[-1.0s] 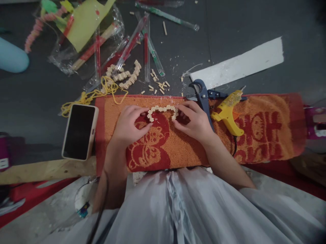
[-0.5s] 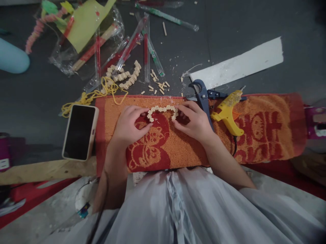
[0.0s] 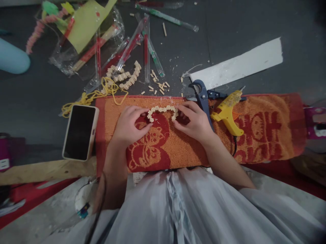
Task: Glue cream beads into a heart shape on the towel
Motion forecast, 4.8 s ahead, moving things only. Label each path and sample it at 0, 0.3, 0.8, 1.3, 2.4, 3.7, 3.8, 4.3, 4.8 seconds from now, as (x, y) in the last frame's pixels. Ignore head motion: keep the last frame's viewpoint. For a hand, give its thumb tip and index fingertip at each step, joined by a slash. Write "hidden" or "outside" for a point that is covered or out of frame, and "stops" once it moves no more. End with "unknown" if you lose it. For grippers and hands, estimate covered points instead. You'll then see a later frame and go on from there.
curved cream bead chain: (162, 109) (162, 110) (162, 110) (162, 110) (161, 110) (164, 119) stops
left hand: (150, 122)/(150, 111) (150, 122)/(150, 111) (150, 123)/(150, 111) (150, 123)/(150, 111) (150, 123)/(150, 112) (152, 126)/(151, 117) (152, 126)/(150, 115) (169, 131)/(168, 125) (173, 127)/(170, 125)
right hand: (175, 119)/(172, 109) (176, 119)/(172, 109) (175, 119)/(172, 108) (176, 119)/(172, 109) (176, 119)/(172, 109) (176, 124)/(174, 115) (176, 125)/(174, 118) (175, 127)/(173, 114) (231, 126)/(240, 114)

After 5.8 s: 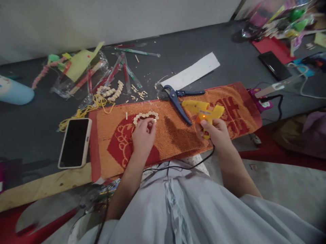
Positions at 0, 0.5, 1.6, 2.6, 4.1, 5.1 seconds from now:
yellow hot glue gun: (200, 109) (185, 124) (187, 125) (191, 123) (194, 100) (194, 100)
right hand: (199, 121)/(196, 123) (185, 132)/(185, 141) (189, 135)/(185, 143) (192, 132)/(187, 139) (162, 118)/(153, 115) (160, 118)/(155, 116)

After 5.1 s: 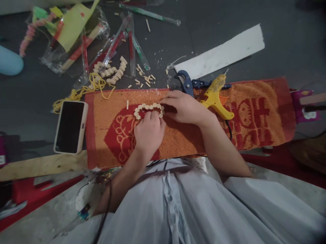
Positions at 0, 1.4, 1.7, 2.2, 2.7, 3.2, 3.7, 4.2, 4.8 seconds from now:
left hand: (158, 119)/(157, 119) (158, 118)/(157, 116) (157, 118)/(156, 112) (156, 117)/(155, 112) (156, 117)/(156, 114) (157, 118)/(157, 114) (157, 119)/(157, 114) (139, 126)/(139, 121) (136, 121)/(138, 106)
right hand: (166, 113)/(160, 109) (166, 112)/(159, 109) (161, 112)/(157, 107) (159, 112)/(156, 108) (160, 112)/(157, 110) (162, 114)/(155, 106) (162, 113)/(154, 108) (165, 119)/(158, 105) (158, 119)/(161, 109)

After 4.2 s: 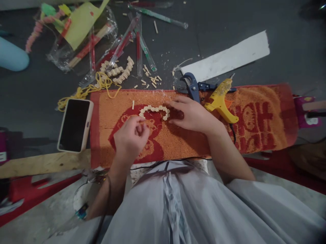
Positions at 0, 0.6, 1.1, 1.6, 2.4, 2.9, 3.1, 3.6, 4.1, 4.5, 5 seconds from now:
curved cream bead chain: (155, 110) (155, 110) (155, 110) (155, 110) (157, 113) (157, 113) (158, 113) (154, 104) (150, 100) stops
small cream bead cluster: (165, 118) (164, 118) (165, 118) (166, 117) (168, 117) (168, 116) (169, 115) (167, 103) (161, 95) stops
left hand: (144, 126)/(144, 121) (141, 121)/(144, 106) (145, 123)/(145, 110) (147, 122)/(145, 112) (165, 107)/(168, 105) (168, 109)/(170, 111) (169, 107)/(170, 109) (169, 95)/(167, 97) (163, 92)/(163, 92) stops
right hand: (170, 120)/(163, 106) (163, 120)/(166, 110) (165, 119)/(166, 110) (166, 118)/(166, 108) (166, 120)/(174, 119) (163, 117)/(171, 121) (166, 116)/(171, 119) (167, 104)/(168, 103) (163, 96)/(163, 97) stops

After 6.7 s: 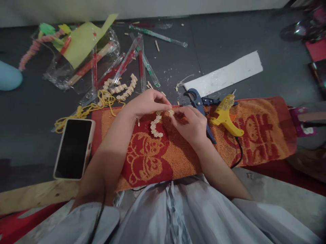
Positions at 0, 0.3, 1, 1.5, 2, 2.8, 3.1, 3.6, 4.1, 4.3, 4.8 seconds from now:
curved cream bead chain: (158, 118) (158, 117) (158, 117) (158, 118) (159, 117) (165, 123) (164, 123) (161, 135) stops
small cream bead cluster: (172, 113) (172, 113) (171, 114) (171, 115) (172, 114) (184, 122) (192, 124) (194, 119) (194, 119) (196, 121) (199, 123)
left hand: (172, 110)/(170, 109) (171, 109)/(171, 109) (171, 111)/(170, 110) (170, 111)/(169, 111) (170, 106)/(169, 109) (177, 114)/(178, 114) (177, 117)/(177, 115) (189, 113)/(189, 109) (195, 120)/(189, 121) (197, 122)/(190, 123) (198, 123)/(194, 123)
right hand: (172, 113)/(173, 114) (171, 114)/(173, 113) (172, 114)/(172, 114) (172, 114)/(171, 114) (173, 115)/(172, 114) (185, 125)/(184, 123) (190, 128)/(191, 122) (193, 122)/(192, 119) (190, 123)/(191, 119) (189, 125)/(191, 121) (197, 126)/(196, 123)

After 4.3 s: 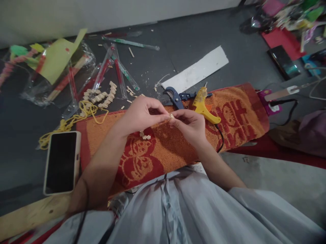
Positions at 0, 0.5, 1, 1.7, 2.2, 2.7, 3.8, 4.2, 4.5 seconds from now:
small cream bead cluster: (172, 117) (174, 118) (165, 107) (167, 106) (173, 110) (174, 115) (179, 106) (173, 113) hidden
left hand: (172, 117)/(167, 119) (173, 118)/(172, 119) (165, 107)/(162, 107) (163, 107)/(162, 109) (173, 112)/(170, 111) (171, 114)/(171, 117) (160, 102)/(160, 103) (139, 94)/(138, 99) (138, 100)/(140, 100)
right hand: (166, 121)/(169, 118) (171, 121)/(173, 119) (162, 110)/(163, 108) (163, 109)/(164, 107) (170, 115)/(170, 112) (170, 119)/(171, 117) (178, 108)/(175, 106) (170, 114)/(173, 115) (170, 126)/(167, 124)

